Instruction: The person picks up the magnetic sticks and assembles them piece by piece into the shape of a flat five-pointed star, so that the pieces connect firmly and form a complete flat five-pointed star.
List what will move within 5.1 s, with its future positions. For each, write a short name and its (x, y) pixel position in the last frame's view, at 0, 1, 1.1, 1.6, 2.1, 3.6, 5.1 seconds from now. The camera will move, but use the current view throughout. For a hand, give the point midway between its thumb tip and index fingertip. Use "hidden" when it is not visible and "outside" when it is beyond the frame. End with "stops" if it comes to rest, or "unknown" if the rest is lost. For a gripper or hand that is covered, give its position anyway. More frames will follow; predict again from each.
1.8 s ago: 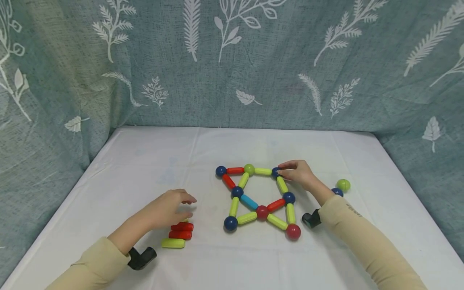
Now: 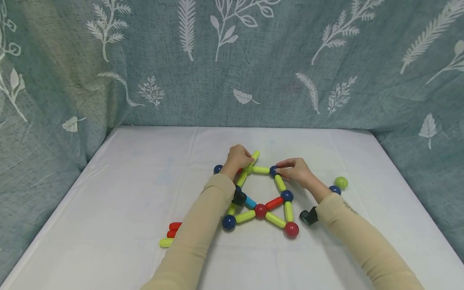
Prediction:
lime green magnetic stick: (254, 158) (254, 160) (254, 160) (254, 160) (254, 160) (222, 170) (222, 178)
left hand: (243, 159) (216, 169) (215, 170) (215, 170) (215, 169) (211, 209) (221, 218)
right hand: (267, 168) (267, 169) (267, 169) (271, 172) (277, 212) (288, 176) (288, 169)

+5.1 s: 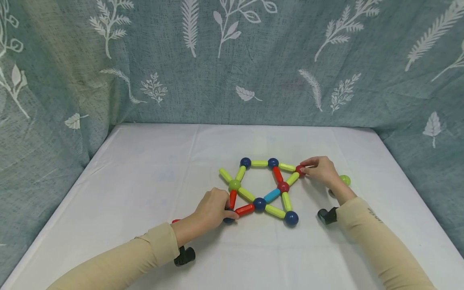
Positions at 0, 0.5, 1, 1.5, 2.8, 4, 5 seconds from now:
lime green magnetic stick: (225, 175) (226, 175) (226, 175) (226, 175) (226, 175) (229, 169) (257, 159)
red magnetic stick: (176, 222) (176, 222) (185, 222) (205, 178) (233, 163) (237, 158) (271, 160)
left hand: (224, 214) (200, 207) (178, 219) (196, 178) (225, 163) (217, 205) (215, 171)
right hand: (290, 166) (291, 166) (291, 166) (291, 166) (291, 167) (293, 174) (285, 226)

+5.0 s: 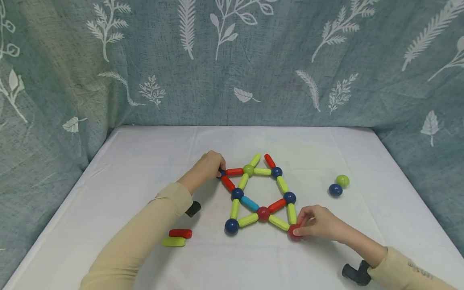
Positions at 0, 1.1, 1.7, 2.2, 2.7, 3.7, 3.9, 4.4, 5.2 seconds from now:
lime green magnetic ball: (342, 181) hidden (341, 182) (335, 171) (293, 149) (260, 150) stops
right hand: (284, 226) (319, 182) (328, 176) (321, 167) (283, 147) (251, 147) (252, 150) (258, 149) (286, 217)

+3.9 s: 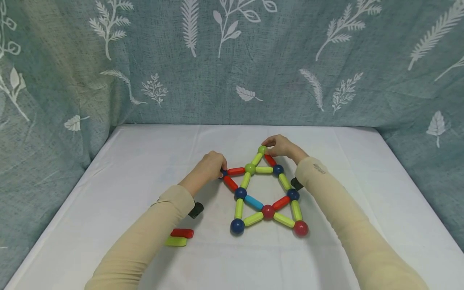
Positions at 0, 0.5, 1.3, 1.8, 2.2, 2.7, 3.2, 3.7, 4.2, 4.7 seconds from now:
lime green magnetic stick: (257, 160) (257, 160) (257, 160) (257, 159) (243, 158) (230, 168) (228, 175) stops
red magnetic stick: (270, 160) (270, 160) (270, 160) (270, 159) (256, 155) (239, 160) (235, 165) stops
lime green magnetic ball: (262, 151) (263, 151) (263, 151) (263, 150) (246, 148) (226, 159) (221, 167) stops
red magnetic stick: (182, 233) (182, 233) (182, 233) (182, 233) (182, 233) (182, 233) (182, 233) (182, 233) (183, 234) (218, 192)
left hand: (215, 173) (215, 173) (215, 173) (215, 174) (211, 183) (215, 207) (222, 217) (185, 218) (176, 229) unknown
right hand: (254, 149) (261, 149) (288, 218) (290, 222) (295, 202) (296, 176) (295, 170) stops

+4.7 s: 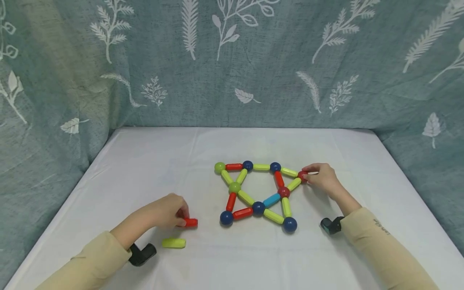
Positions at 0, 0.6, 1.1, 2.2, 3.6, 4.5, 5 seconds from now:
lime green magnetic stick: (227, 178) (227, 178) (227, 178) (227, 178) (227, 178) (231, 207) (243, 215)
red magnetic stick: (234, 168) (234, 168) (234, 168) (234, 168) (234, 168) (225, 192) (231, 204)
lime green magnetic ball: (220, 168) (220, 168) (220, 168) (220, 167) (221, 167) (215, 206) (226, 221)
red magnetic stick: (218, 192) (249, 152) (256, 156) (255, 157) (255, 157) (228, 170) (226, 180)
right hand: (293, 173) (293, 172) (293, 172) (293, 172) (277, 217) (291, 182) (290, 172)

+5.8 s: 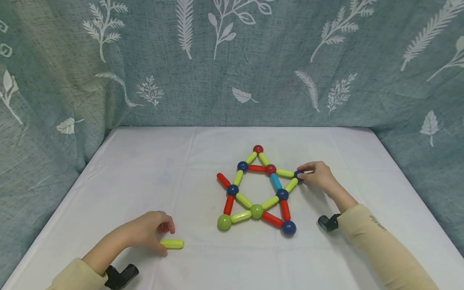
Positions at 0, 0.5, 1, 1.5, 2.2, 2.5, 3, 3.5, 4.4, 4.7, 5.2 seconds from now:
lime green magnetic stick: (241, 217) (241, 217) (241, 217) (241, 217) (240, 217) (225, 210) (222, 195) (224, 190) stops
red magnetic stick: (228, 205) (228, 205) (228, 205) (228, 205) (229, 205) (219, 195) (226, 182) (230, 178) stops
lime green magnetic ball: (224, 222) (224, 222) (224, 222) (224, 222) (224, 222) (209, 208) (213, 185) (216, 183) (217, 180) stops
red magnetic stick: (223, 180) (223, 180) (223, 180) (223, 180) (224, 181) (225, 172) (245, 166) (250, 165) stops
lime green magnetic stick: (172, 244) (185, 218) (225, 166) (229, 167) (230, 168) (235, 163) (259, 163) (266, 164) stops
dark blue magnetic ball: (336, 191) (336, 191) (336, 191) (336, 191) (336, 191) (336, 191) (336, 191) (336, 191) (324, 181) (301, 164) (269, 148)
left hand: (165, 241) (177, 217) (213, 167) (218, 166) (219, 218) (205, 207) (206, 185) (209, 181) (210, 179) stops
right hand: (288, 171) (288, 171) (288, 171) (288, 171) (287, 174) (285, 190) (285, 224) (297, 209) (311, 178) (290, 162) (259, 147)

